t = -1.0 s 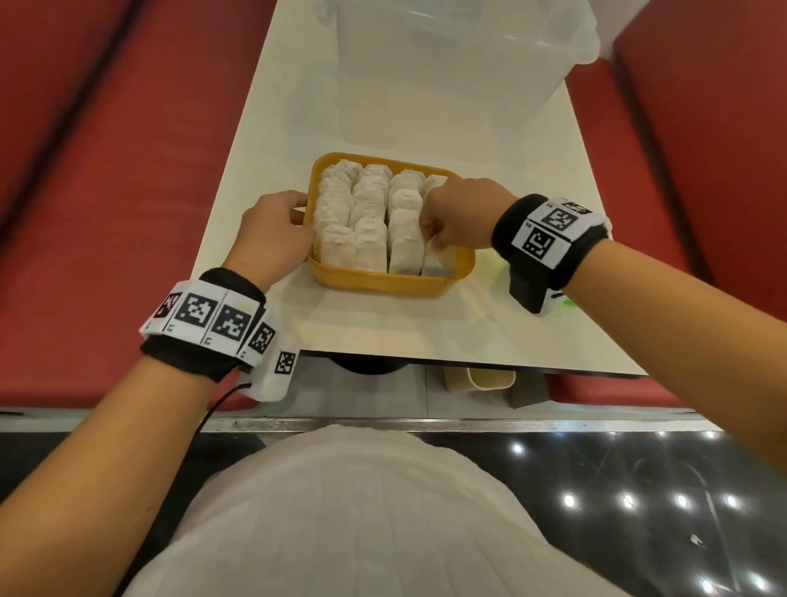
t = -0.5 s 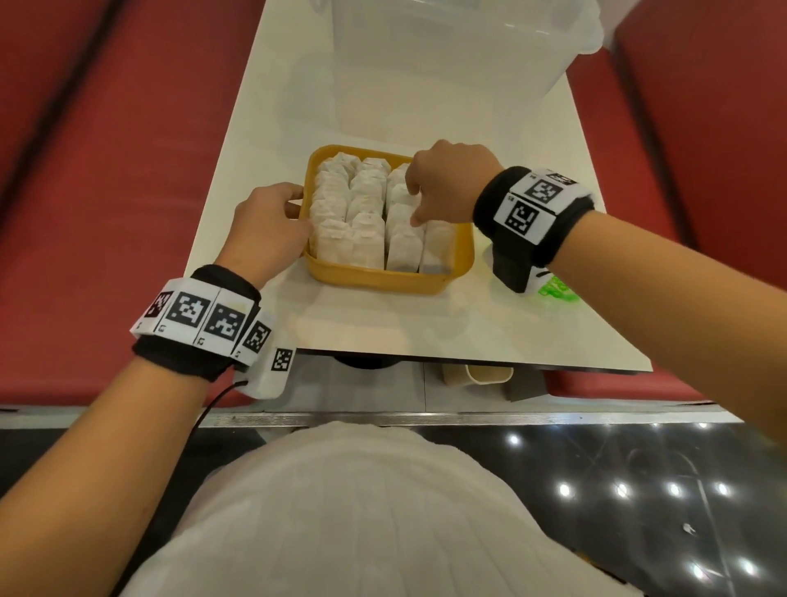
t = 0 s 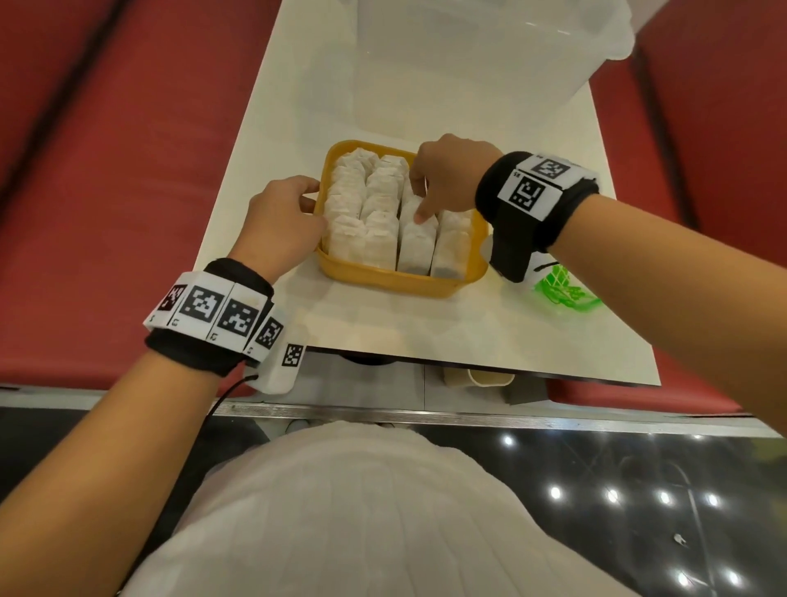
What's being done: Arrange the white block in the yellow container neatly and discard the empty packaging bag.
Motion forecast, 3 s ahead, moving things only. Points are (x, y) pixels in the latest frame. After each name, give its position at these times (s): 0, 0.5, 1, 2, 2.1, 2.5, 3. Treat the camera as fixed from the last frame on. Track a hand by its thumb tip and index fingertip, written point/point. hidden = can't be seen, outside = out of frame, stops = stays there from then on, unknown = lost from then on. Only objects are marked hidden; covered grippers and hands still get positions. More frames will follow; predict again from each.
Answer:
left hand: (321, 216)/(327, 185) (321, 219)/(328, 186) (324, 214)/(333, 188) (322, 221)/(330, 190) (324, 222)/(329, 189) (330, 231)/(307, 196) (325, 225)/(292, 198)
right hand: (413, 216)/(424, 195) (384, 233)/(393, 226) (351, 227)/(363, 219) (383, 225)/(397, 216) (395, 181)/(410, 174) (468, 263)/(486, 240) (553, 239)/(608, 189)

